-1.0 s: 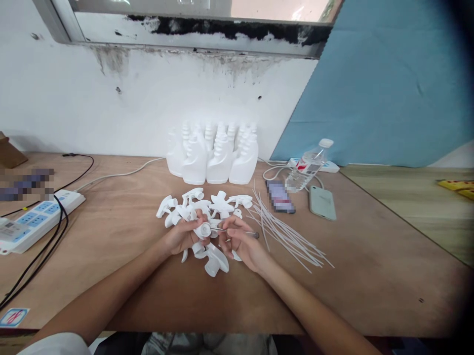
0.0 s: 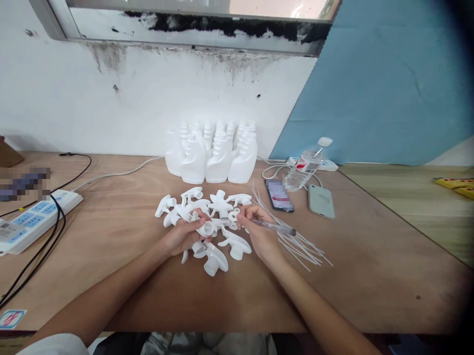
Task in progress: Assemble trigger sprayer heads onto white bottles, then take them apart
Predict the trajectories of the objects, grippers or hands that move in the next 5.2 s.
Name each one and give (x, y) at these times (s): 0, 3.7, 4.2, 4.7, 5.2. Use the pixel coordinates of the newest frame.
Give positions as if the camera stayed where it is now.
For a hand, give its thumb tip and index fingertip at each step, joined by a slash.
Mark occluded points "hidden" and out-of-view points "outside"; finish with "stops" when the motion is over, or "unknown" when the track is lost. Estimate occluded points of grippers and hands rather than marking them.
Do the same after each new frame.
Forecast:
white trigger sprayer head: (205, 228) (195, 236) stops
slim metal hand tool: (271, 226) (298, 210) stops
left hand: (205, 220)/(203, 223) (144, 187)/(150, 195) (144, 187)/(150, 195) (176, 217)/(183, 214) (199, 257)/(211, 230)

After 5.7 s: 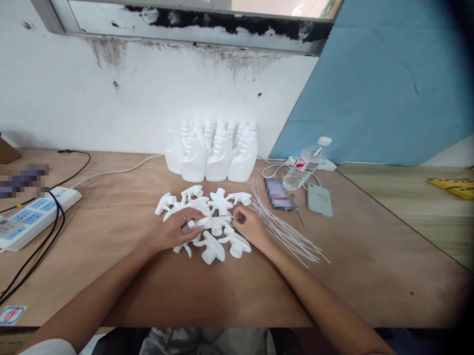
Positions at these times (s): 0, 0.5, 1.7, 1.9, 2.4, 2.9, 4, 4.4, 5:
white trigger sprayer head: (199, 226) (203, 225) (206, 234) (206, 235) (206, 237) (206, 240) (210, 227) (207, 227) (206, 228)
left hand: (200, 230)/(204, 222) (205, 231)/(200, 228) (208, 242)/(212, 230) (209, 241)/(213, 231) (208, 244)/(216, 233) (208, 245)/(216, 238) (206, 235)/(211, 220) (206, 234)/(208, 213) (207, 234)/(213, 220)
right hand: (236, 219)/(235, 219) (234, 212)/(230, 212) (217, 235)/(213, 231) (216, 237)/(213, 233) (214, 241)/(212, 232) (215, 244)/(211, 238) (230, 222)/(222, 215) (269, 204)/(270, 210) (265, 208)/(267, 211)

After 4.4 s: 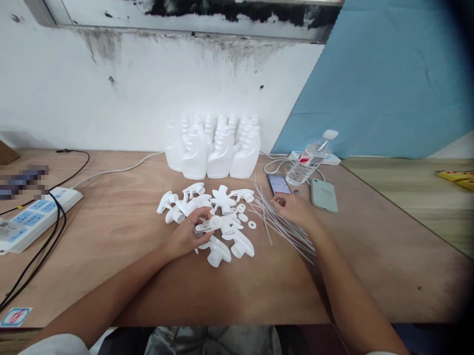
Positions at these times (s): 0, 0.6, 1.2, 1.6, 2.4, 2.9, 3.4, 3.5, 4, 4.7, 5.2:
white trigger sprayer head: (210, 225) (209, 226) (208, 225) (208, 226) (206, 224) (207, 225) (209, 225) (209, 225) (212, 228) (208, 224) (232, 221)
thin white dip tube: hidden hidden (296, 216) (278, 207) (304, 196) (265, 203) (274, 205) (269, 207) (265, 209) (226, 195) (261, 181)
left hand: (209, 232)/(211, 211) (210, 232)/(217, 219) (210, 233)/(215, 219) (210, 233)/(215, 219) (211, 232)/(213, 217) (210, 234)/(217, 222) (215, 231)/(219, 224) (215, 231)/(219, 224) (216, 235)/(221, 230) (204, 210)/(216, 208) (201, 159)/(197, 147)
right hand: (273, 201)/(274, 206) (269, 204)/(270, 207) (293, 184)/(292, 182) (288, 189)/(297, 177) (251, 215)/(251, 216) (223, 218)/(222, 219) (221, 219)/(221, 222) (222, 219)/(221, 222) (219, 221)/(222, 229) (225, 225)/(216, 214) (244, 219)/(234, 210)

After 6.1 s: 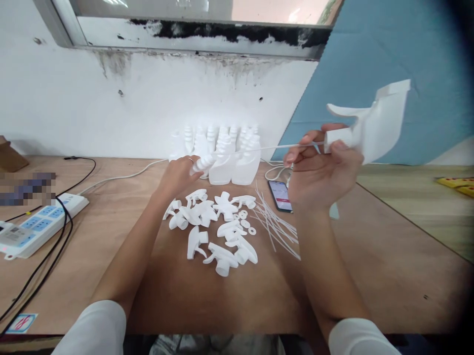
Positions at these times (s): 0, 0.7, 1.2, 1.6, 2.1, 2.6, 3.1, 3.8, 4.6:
white trigger sprayer head: (374, 123) (271, 148) (273, 144) (269, 143) (271, 143) (238, 161) (230, 166) stops
thin white dip tube: (270, 147) (242, 159) hidden hidden hidden hidden hidden hidden hidden
white plastic bottle: (189, 170) (204, 183) (212, 207) (227, 214) (231, 214) (233, 246) (227, 246) (228, 246) (231, 245)
left hand: (202, 173)/(200, 164) (216, 178)/(221, 166) (236, 191)/(233, 152) (251, 192)/(241, 149) (254, 194)/(238, 149) (225, 157)/(223, 138) (225, 166)/(224, 158) (226, 168)/(225, 161) (226, 169)/(224, 163)
right hand: (336, 143)/(332, 134) (254, 162)/(252, 154) (263, 163)/(246, 159) (265, 161)/(248, 163) (262, 165)/(251, 160) (243, 178)/(232, 181) (234, 175)/(227, 184) (231, 175)/(223, 186) (232, 176)/(226, 191)

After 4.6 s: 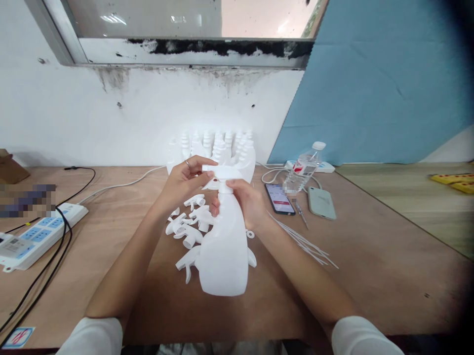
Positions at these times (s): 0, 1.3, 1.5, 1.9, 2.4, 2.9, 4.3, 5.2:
white trigger sprayer head: (223, 174) (223, 172) (238, 165) (240, 168) (242, 169) (233, 176) stops
white plastic bottle: (224, 247) (225, 249) (232, 242) (234, 241) (229, 245) (230, 248) stops
left hand: (218, 174)/(217, 168) (217, 174)/(216, 162) (220, 178)/(216, 158) (216, 174)/(216, 166) (216, 171)/(218, 175) (218, 171)/(215, 180) (217, 167)/(209, 179) (224, 174)/(218, 181)
right hand: (224, 181)/(220, 194) (225, 181)/(223, 191) (236, 172)/(232, 186) (238, 190)/(229, 189) (236, 193)/(227, 189) (227, 201)/(215, 193) (228, 205)/(220, 199) (227, 202)/(219, 193)

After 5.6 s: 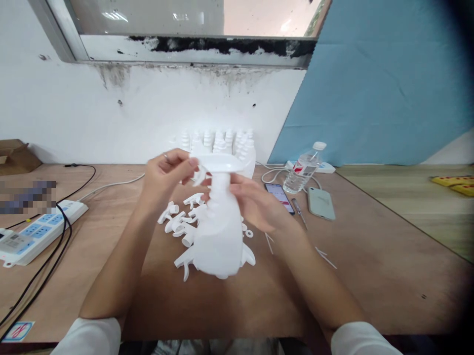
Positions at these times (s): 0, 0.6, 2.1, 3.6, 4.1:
white trigger sprayer head: (218, 165) (61, 149) (56, 150) stops
white plastic bottle: (218, 233) (98, 188) (89, 187) stops
white trigger sprayer head: (188, 234) (188, 234) (188, 234) (209, 239) (208, 245)
small white gasket ring: hidden hidden hidden (221, 231) (213, 243)
left hand: (196, 159)/(192, 169) (55, 155)/(49, 155) (101, 156)/(102, 148) (215, 249)/(213, 231) (215, 254)/(211, 249)
right hand: (228, 189)/(214, 179) (333, 150)/(334, 149) (261, 184)/(257, 185) (229, 236)/(219, 234) (225, 247)/(215, 239)

